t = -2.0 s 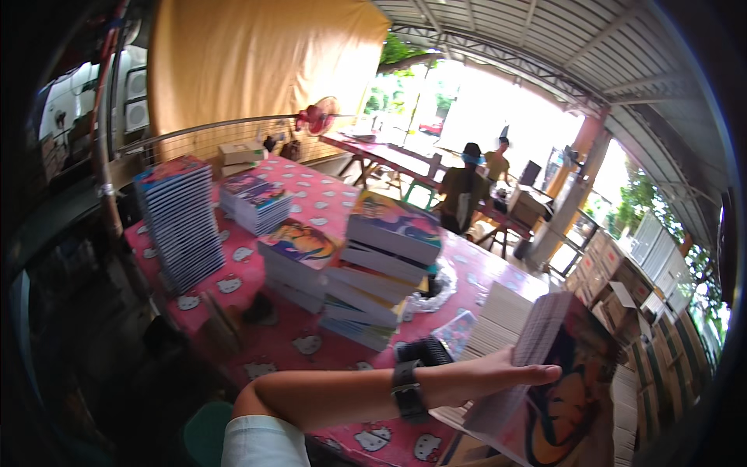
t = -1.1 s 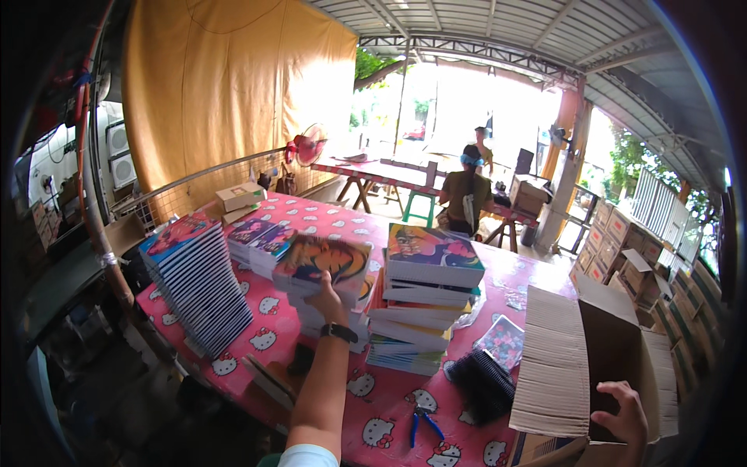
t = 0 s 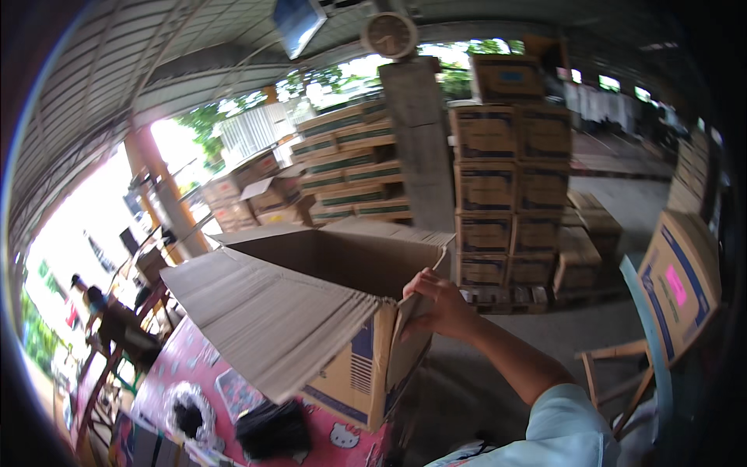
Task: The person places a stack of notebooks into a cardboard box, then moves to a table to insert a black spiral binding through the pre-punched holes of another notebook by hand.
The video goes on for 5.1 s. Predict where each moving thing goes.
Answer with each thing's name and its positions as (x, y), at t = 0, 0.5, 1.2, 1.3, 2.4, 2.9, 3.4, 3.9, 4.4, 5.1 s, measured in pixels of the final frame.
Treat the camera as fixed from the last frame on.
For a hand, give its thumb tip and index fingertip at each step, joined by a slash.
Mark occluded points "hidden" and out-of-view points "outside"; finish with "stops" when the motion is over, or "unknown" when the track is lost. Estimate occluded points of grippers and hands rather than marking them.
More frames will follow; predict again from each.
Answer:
open cardboard box with pink label: (333, 309) (521, 207) (577, 257) (573, 262) (589, 221) (599, 166) (583, 178) (583, 178) hidden hidden
left hand: (206, 455)/(195, 453) (333, 334)/(309, 331) (384, 337)/(370, 335) (387, 334)/(374, 332) (448, 267)/(444, 262) (455, 254)/(448, 250) (465, 247)/(455, 243) (472, 251)/(462, 246) (450, 426)/(440, 429) outside
right hand: (403, 335)/(409, 295) (555, 250)/(566, 221) (589, 252)/(597, 255) (587, 255)/(595, 258) (602, 184)/(609, 189) (614, 135)/(616, 143) (583, 206)/(583, 205) (514, 300)/(511, 301) (484, 342)/(480, 342) (400, 452)/(369, 452)

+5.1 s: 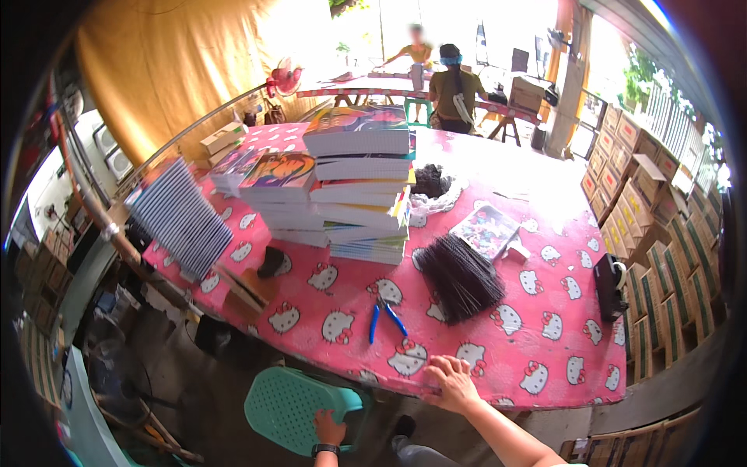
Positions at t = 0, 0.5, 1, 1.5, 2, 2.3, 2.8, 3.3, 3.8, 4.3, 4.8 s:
green plastic stool: (298, 409) (291, 408) (293, 409) (281, 395) (300, 388) (301, 390) (252, 363) hidden hidden hidden hidden
wooden notebook holder: (243, 292) (243, 292) (243, 292) (243, 292) (243, 292) (243, 292) (243, 292) (243, 292) (248, 306) (297, 328) (291, 330)
left hand: (345, 425)/(333, 413) (353, 389)/(337, 375) (319, 415)/(300, 414) (287, 399)/(273, 396) (292, 390)/(284, 388) (290, 392)/(287, 389) (201, 286)/(201, 284) (211, 289)/(211, 286) (227, 282)/(238, 280) (263, 274)/(256, 257) (273, 279)/(266, 259)
right hand: (425, 398)/(428, 369) (432, 389)/(434, 381) (436, 382)/(436, 378) (416, 373)/(413, 364) (304, 336)/(303, 324) (310, 332)/(309, 326) (307, 330)/(313, 328) (275, 307)/(295, 290) (278, 319)/(283, 297) (320, 356)/(331, 328) (310, 354)/(320, 332)

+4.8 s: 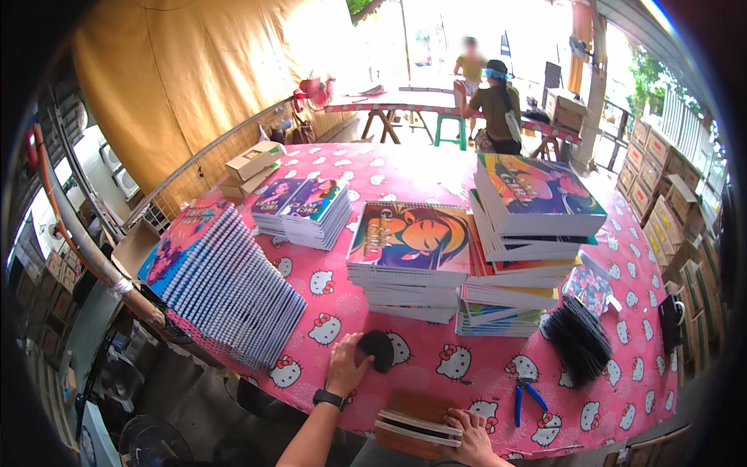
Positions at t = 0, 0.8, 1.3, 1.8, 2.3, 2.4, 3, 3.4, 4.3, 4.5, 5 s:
stack of unbound notebooks with cartoon girl covers: (411, 243) (411, 243) (411, 243) (411, 243) (411, 243) (411, 243) (411, 243) (411, 243) (411, 243) (414, 244) (403, 256)
wooden notebook holder: (418, 426) (442, 419) (437, 420) (436, 427) stops
black rounded rubber pad: (376, 349) (436, 374) (436, 374) (436, 374) (436, 374) (436, 374) (433, 367) (568, 388) stops
punched notebook with cartoon girl cover: (411, 235) (411, 235) (373, 224) (461, 373) (442, 415) (433, 414) (444, 414) (447, 415) (453, 436) stops
left hand: (372, 359)/(360, 335) (363, 251)/(350, 239) (331, 231)/(321, 227) (381, 383)/(375, 369) (368, 404)/(377, 388) (368, 399)/(374, 373) (403, 404)/(402, 387) (400, 385)/(402, 380) (320, 275)/(313, 262) (347, 245)/(340, 236) (340, 260)/(336, 255)
right hand: (438, 444)/(448, 419) (457, 434)/(476, 412) (454, 434)/(472, 415) (483, 421)/(499, 389) (483, 442)/(476, 427) (498, 432)/(493, 418) (444, 370)/(451, 347) (570, 394)/(589, 382) (501, 348)/(498, 324) (452, 311)/(459, 280) (435, 321)/(442, 289)

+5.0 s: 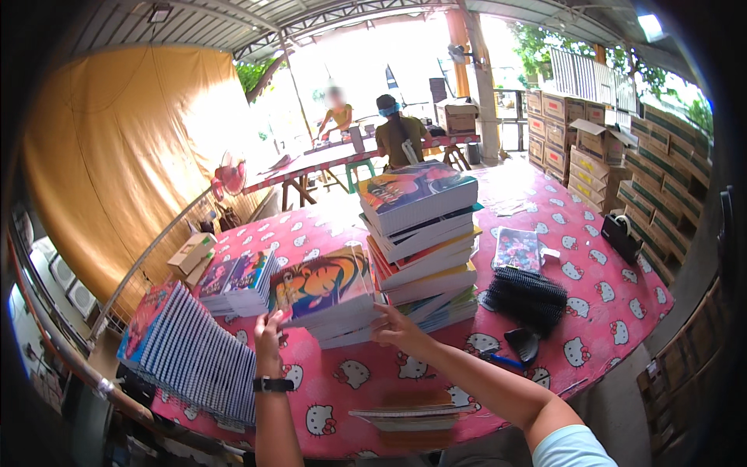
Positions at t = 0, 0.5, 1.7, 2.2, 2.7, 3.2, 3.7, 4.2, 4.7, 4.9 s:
stack of unbound notebooks with cartoon girl covers: (326, 291) (344, 337) (408, 336) (419, 339) (414, 335) (413, 338) stops
thin notebook with cartoon girl cover: hidden (329, 280) (329, 280) (329, 280) (329, 280) (329, 280) (329, 280) (322, 279) (324, 264) (382, 314)
left hand: (277, 311)/(275, 311) (310, 353)/(310, 350) (375, 343)/(341, 312) (401, 348)/(379, 311) (371, 346)/(348, 316) (401, 353)/(364, 327) (327, 332)/(307, 306) (312, 303)/(312, 297) (316, 299)/(313, 286) (382, 357)/(390, 342)
right hand: (373, 334)/(372, 308) (393, 347)/(387, 323) (453, 333)/(473, 278) (449, 344)/(442, 300) (450, 331)/(466, 291) (450, 340)/(447, 322) (511, 381)/(506, 366) (507, 377)/(505, 371) (514, 376)/(512, 369) (499, 369)/(498, 360)

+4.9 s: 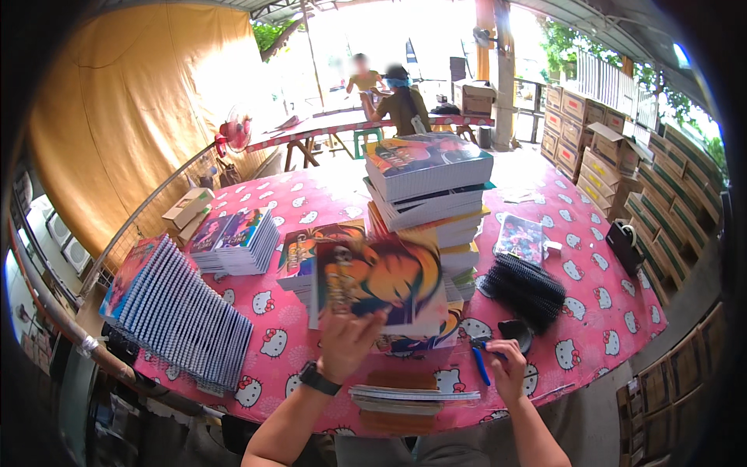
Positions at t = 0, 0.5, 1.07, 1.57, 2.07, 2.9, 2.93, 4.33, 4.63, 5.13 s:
stack of unbound notebooks with cartoon girl covers: (420, 340) (420, 340) (407, 313) (409, 323) stops
punched notebook with cartoon girl cover: (414, 393) (414, 393) (414, 393) (414, 393) (393, 397) (401, 391) (402, 390) (391, 388) (392, 385) (389, 397)
thin notebook with cartoon girl cover: (378, 284) (398, 312) (411, 333) stops
black spiral binding coil: hidden hidden hidden hidden hidden hidden hidden (500, 391) (489, 392) (484, 402)
left hand: (372, 329)/(383, 315) (370, 342)/(363, 320) (389, 339)/(366, 314) (375, 354)/(340, 329) (345, 376)/(346, 362) (345, 380)/(352, 375) (346, 380)/(352, 378) (472, 397)/(461, 376) (473, 394)/(465, 377) (451, 411)/(451, 405)
right hand: (491, 358)/(491, 348) (442, 332)/(456, 305) (439, 341)/(447, 314) (465, 349)/(478, 321) (457, 386)/(439, 383) (508, 305)/(515, 280) (509, 309)/(516, 286) (498, 385)/(492, 365) (491, 394)/(488, 379) (472, 408)/(465, 399)

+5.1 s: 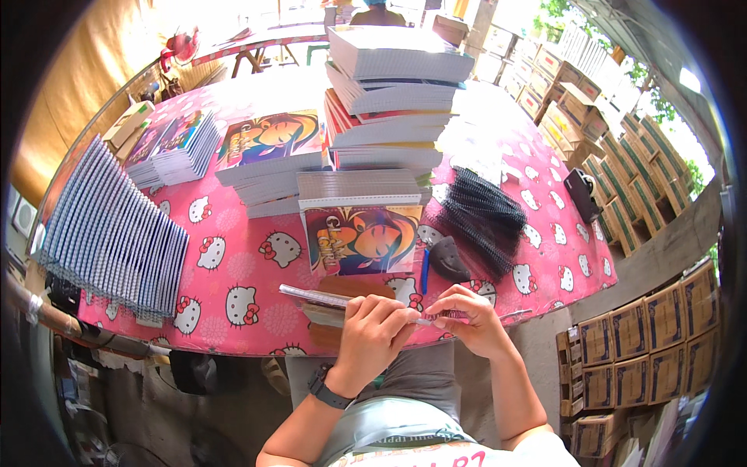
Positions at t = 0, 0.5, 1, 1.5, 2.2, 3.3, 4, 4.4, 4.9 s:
black rounded rubber pad: (448, 259) (448, 259) (448, 259) (456, 280) (460, 294) (429, 306) (409, 301) (410, 282) (389, 292)
black spiral binding coil: (449, 315) (445, 324) (441, 332) (451, 319) (460, 335) (434, 323) (456, 324) (431, 315) (420, 317)
left hand: (413, 324)/(414, 316) (411, 324)/(415, 319) (418, 336)/(420, 323) (427, 330)/(421, 319) (430, 319)/(426, 311) (393, 325)/(382, 289) (363, 312)/(300, 262) (349, 310)/(294, 273) (319, 301)/(306, 279)
right hand: (435, 322)/(429, 310) (438, 331)/(429, 315) (439, 318)/(433, 293) (441, 294)/(449, 266) (443, 314)/(447, 286) (451, 305)/(422, 304) (433, 307)/(406, 300) (422, 292)/(401, 288) (394, 289)/(376, 290)

